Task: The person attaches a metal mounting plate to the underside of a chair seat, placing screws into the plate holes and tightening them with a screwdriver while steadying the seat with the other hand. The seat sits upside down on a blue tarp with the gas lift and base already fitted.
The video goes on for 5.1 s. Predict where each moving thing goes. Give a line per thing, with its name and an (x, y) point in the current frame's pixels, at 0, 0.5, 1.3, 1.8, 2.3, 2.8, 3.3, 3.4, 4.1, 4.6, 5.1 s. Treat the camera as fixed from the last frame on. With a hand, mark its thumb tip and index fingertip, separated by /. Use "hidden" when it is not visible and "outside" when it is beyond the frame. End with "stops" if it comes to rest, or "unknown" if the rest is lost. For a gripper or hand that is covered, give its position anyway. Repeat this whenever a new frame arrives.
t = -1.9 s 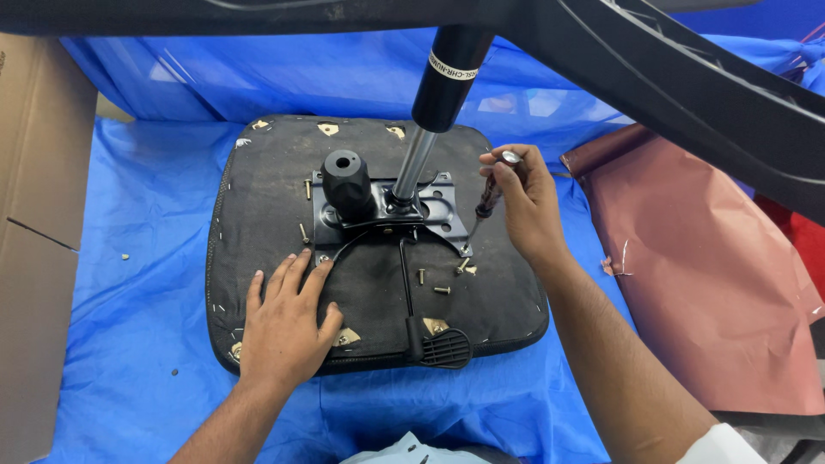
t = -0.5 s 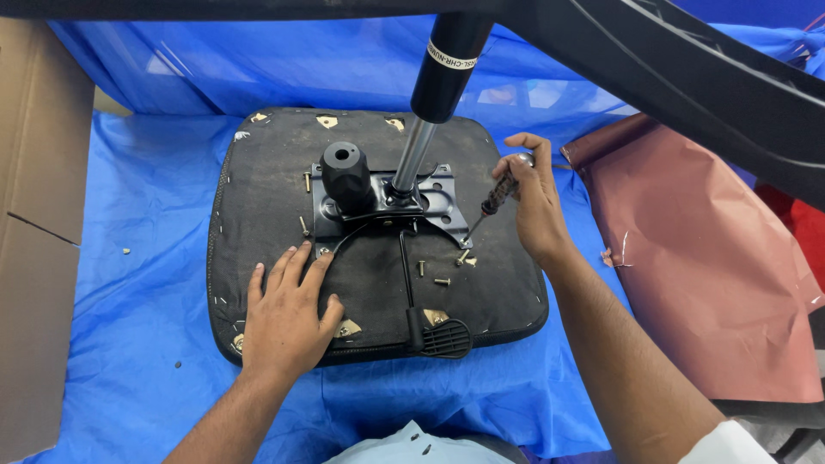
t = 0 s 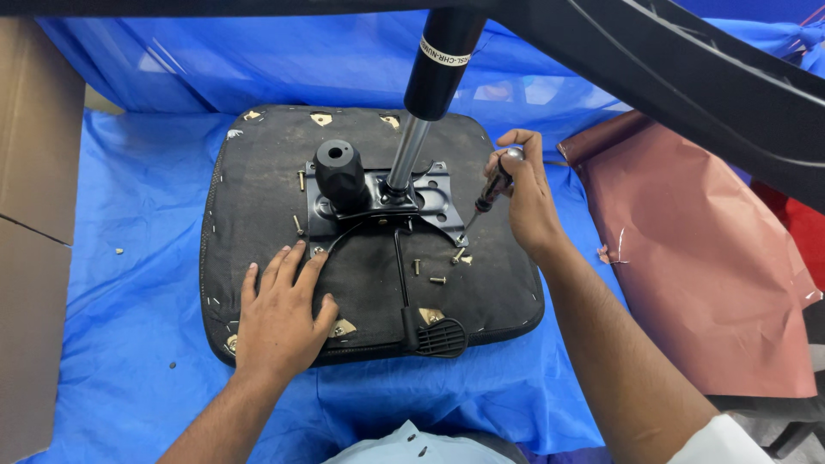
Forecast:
screwdriver with dark handle: (489, 196) (491, 195) (486, 192) (494, 196) (484, 195) (488, 195) (486, 195) (482, 196) (518, 249) (451, 226) (452, 226)
right hand: (507, 155)/(501, 147) (513, 155)/(501, 150) (497, 151)/(494, 150) (506, 146)/(505, 151) (491, 163)/(503, 150) (507, 163)/(501, 156) (500, 163)/(490, 149) (492, 159)/(492, 153) (469, 209)/(472, 205) (396, 174)/(400, 167) (395, 171)/(402, 162)

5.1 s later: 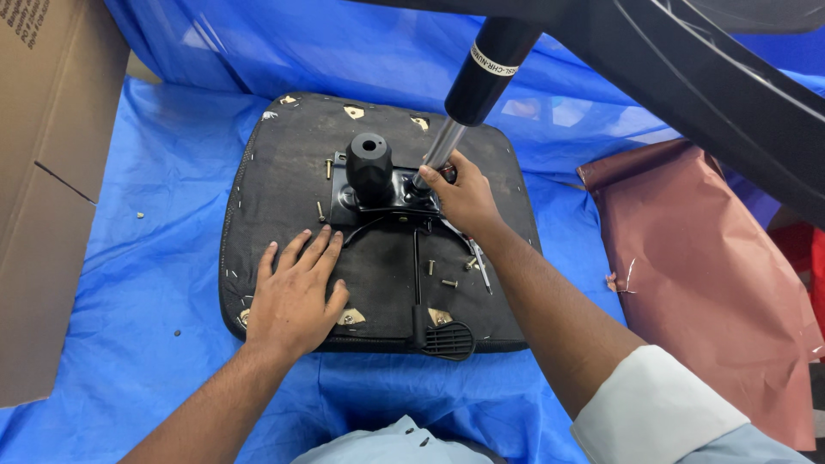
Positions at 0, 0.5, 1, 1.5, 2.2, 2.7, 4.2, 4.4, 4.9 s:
left hand: (339, 283)/(334, 233) (340, 289)/(336, 239) (344, 289)/(339, 241) (340, 283)/(331, 233) (329, 173)/(337, 151) (324, 175)/(320, 157) (334, 152)/(337, 144) (333, 146)/(339, 139) (325, 150)/(333, 145)
right hand: (421, 171)/(428, 163) (421, 167)/(427, 164) (419, 167)/(425, 163) (427, 176)/(445, 145) (442, 199)/(452, 181) (444, 197)/(453, 183) stops

